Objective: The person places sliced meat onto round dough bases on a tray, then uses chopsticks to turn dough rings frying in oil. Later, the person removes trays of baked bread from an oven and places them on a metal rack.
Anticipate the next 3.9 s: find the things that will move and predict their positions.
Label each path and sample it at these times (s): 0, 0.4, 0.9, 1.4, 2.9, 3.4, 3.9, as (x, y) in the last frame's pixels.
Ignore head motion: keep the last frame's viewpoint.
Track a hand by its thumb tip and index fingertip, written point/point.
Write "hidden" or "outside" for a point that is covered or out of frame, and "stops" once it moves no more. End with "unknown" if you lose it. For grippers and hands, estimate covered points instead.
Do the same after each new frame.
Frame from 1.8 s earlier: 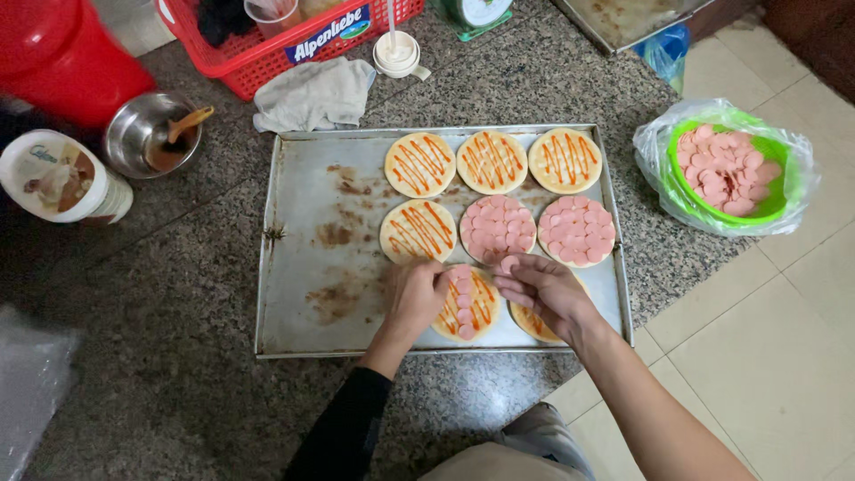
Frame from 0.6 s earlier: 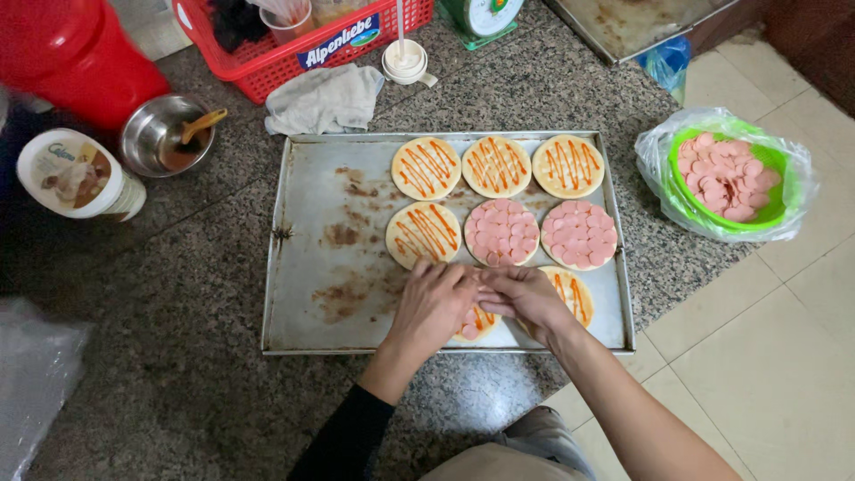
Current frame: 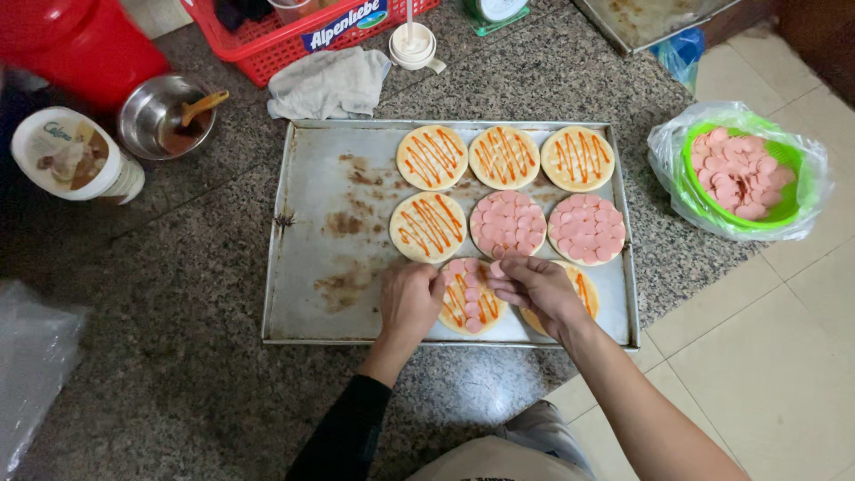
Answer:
handful of pink sausage slices: (497, 270) (492, 273) (468, 277) (444, 284) (438, 275) stops
handful of pink sausage slices: hidden hidden hidden hidden (736, 187) (753, 167) (719, 181)
left hand: (446, 275)/(435, 283) (442, 275)/(432, 282) (469, 276)/(460, 274) (441, 288)/(433, 289) (682, 204)/(670, 197) (675, 204)/(665, 196) (732, 180)/(731, 162)
right hand: (509, 263)/(499, 264) (505, 266)/(492, 271) (490, 267)/(470, 273) (529, 256)/(511, 258) (734, 192)/(739, 192) (753, 163)/(741, 170) (726, 189)/(695, 179)

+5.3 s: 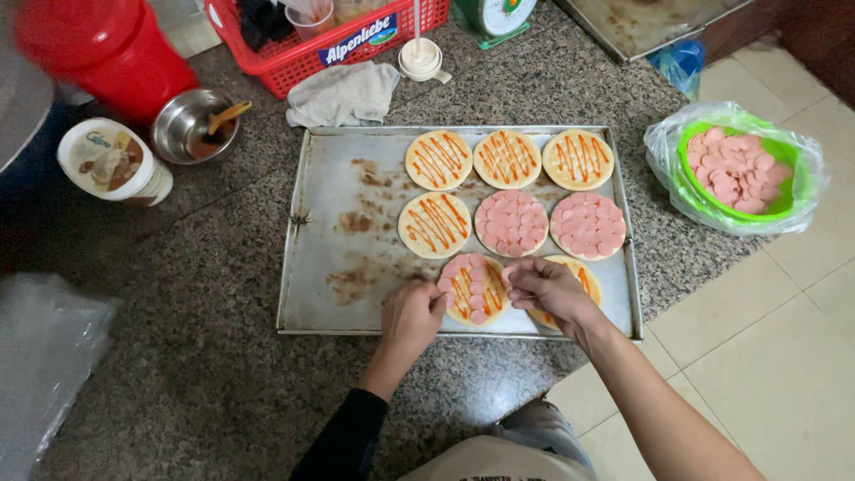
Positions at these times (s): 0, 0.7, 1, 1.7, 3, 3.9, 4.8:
handful of pink sausage slices: (509, 274) (473, 297) (498, 287) (455, 314) hidden hidden hidden
left hand: (446, 300)/(436, 302) (473, 298)/(463, 293) (441, 292)/(429, 301) (451, 306)/(441, 313) outside outside outside
right hand: (514, 277)/(511, 272) (486, 293)/(474, 292) (505, 279)/(491, 279) (517, 277)/(505, 283) outside outside outside

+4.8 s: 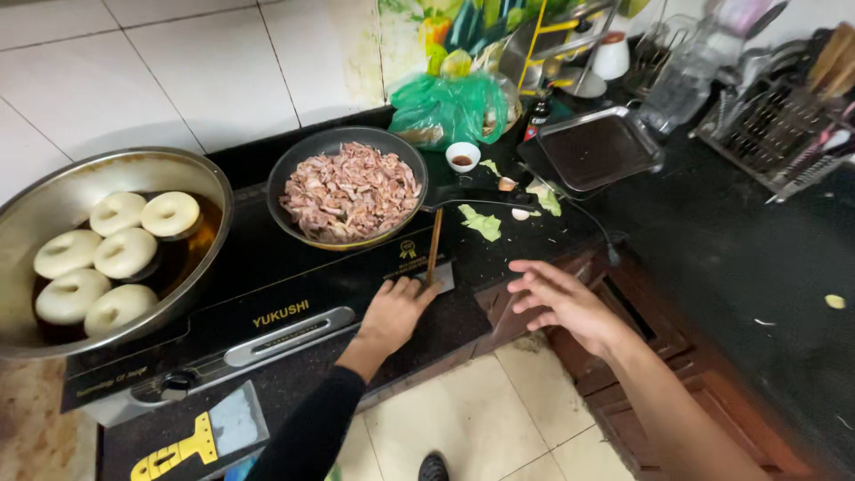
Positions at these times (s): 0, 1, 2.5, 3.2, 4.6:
wooden chopstick: (433, 249) (337, 291) outside outside outside
wooden chopstick: (436, 249) (436, 249) (436, 249) outside (220, 215)
left hand: (414, 312)/(437, 283) (365, 370)/(361, 339) outside outside outside
right hand: (529, 276)/(512, 269) (360, 329)/(343, 307) outside outside (230, 188)/(216, 205)

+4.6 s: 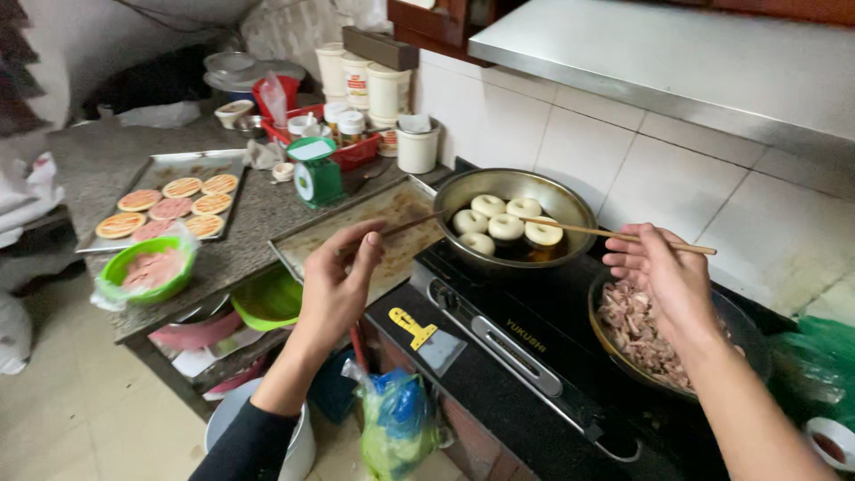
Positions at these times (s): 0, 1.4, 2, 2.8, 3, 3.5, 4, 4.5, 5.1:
wooden chopstick: (394, 228) (500, 218) (506, 232) (510, 224) (491, 211) (493, 233) (504, 212) (516, 220) (527, 184)
wooden chopstick: (621, 237) (604, 227) (592, 245) (614, 247) (621, 239) (595, 241) (589, 250) (596, 248) (589, 235)
dough ring: (542, 231) (542, 231) (551, 244) (542, 241) (545, 236) (542, 247) (542, 251) (535, 254) (538, 257)
left hand: (374, 240)/(380, 231) (496, 221)/(502, 219) (506, 234)/(513, 232) (506, 227)/(515, 225) (482, 212)/(490, 211) (493, 235)/(499, 233) (501, 215)/(508, 212) (508, 218)/(514, 217) (511, 203)/(518, 193)
right hand: (645, 228)/(624, 231) (613, 223)/(614, 225) (594, 236)/(603, 248) (634, 236)/(626, 245) (640, 232)/(632, 240) (604, 232)/(606, 246) (597, 239)/(596, 250) (610, 238)/(605, 250) (597, 219)/(595, 216)

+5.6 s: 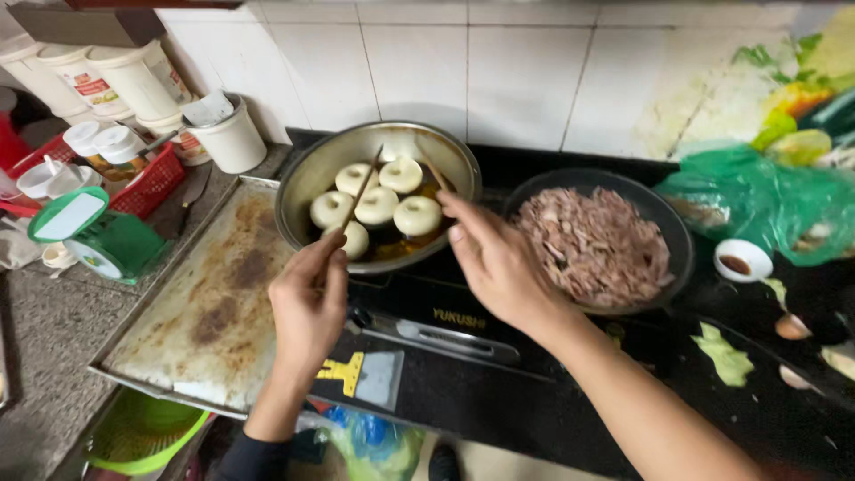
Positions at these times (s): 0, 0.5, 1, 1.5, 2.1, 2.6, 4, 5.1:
wooden chopstick: (355, 200) (491, 294) (602, 393) (616, 340) hidden hidden hidden hidden
wooden chopstick: (446, 191) (491, 297) (607, 395) (620, 341) hidden hidden hidden hidden
left hand: (340, 261)/(336, 239) (466, 386)/(468, 367) (554, 454)/(558, 431) (587, 377)/(581, 361) (309, 461)/(309, 456) outside outside outside
right hand: (456, 234)/(448, 199) (495, 429)/(486, 352) outside/(618, 427) (748, 466)/(738, 442) (460, 394)/(460, 388) outside outside/(2, 399) outside/(14, 458)

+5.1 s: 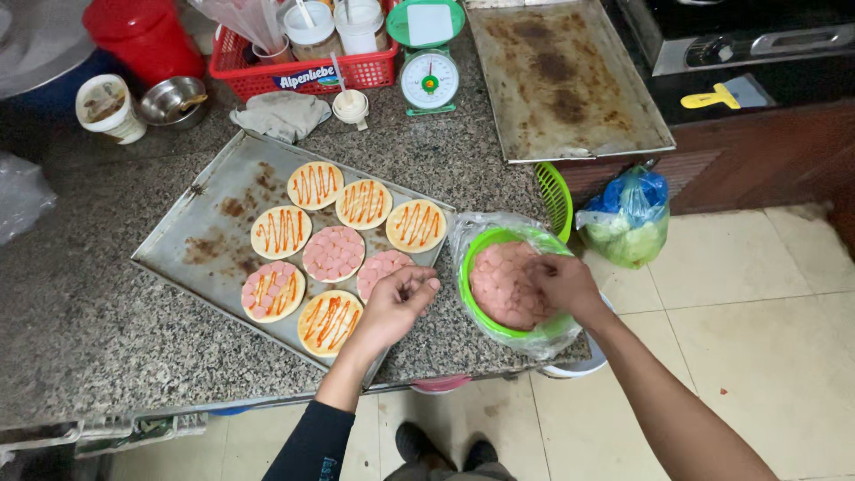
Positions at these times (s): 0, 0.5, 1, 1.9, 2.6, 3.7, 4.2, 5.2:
handful of pink sausage slices: (534, 274) (472, 264) (367, 275) (297, 293) (282, 302) (284, 307) (238, 284) hidden
left hand: (437, 285)/(438, 276) (453, 267)/(459, 247) (313, 249)/(312, 245) (218, 302)/(218, 301) (220, 312)/(211, 315) (243, 287)/(242, 286) (240, 282)/(232, 282) (356, 269)/(359, 265)
right hand: (530, 273)/(530, 270) (503, 264)/(497, 245) (371, 273)/(373, 264) (298, 295)/(299, 293) (280, 300)/(284, 304) (296, 300)/(291, 301) (305, 300)/(302, 302) (474, 304)/(468, 283)

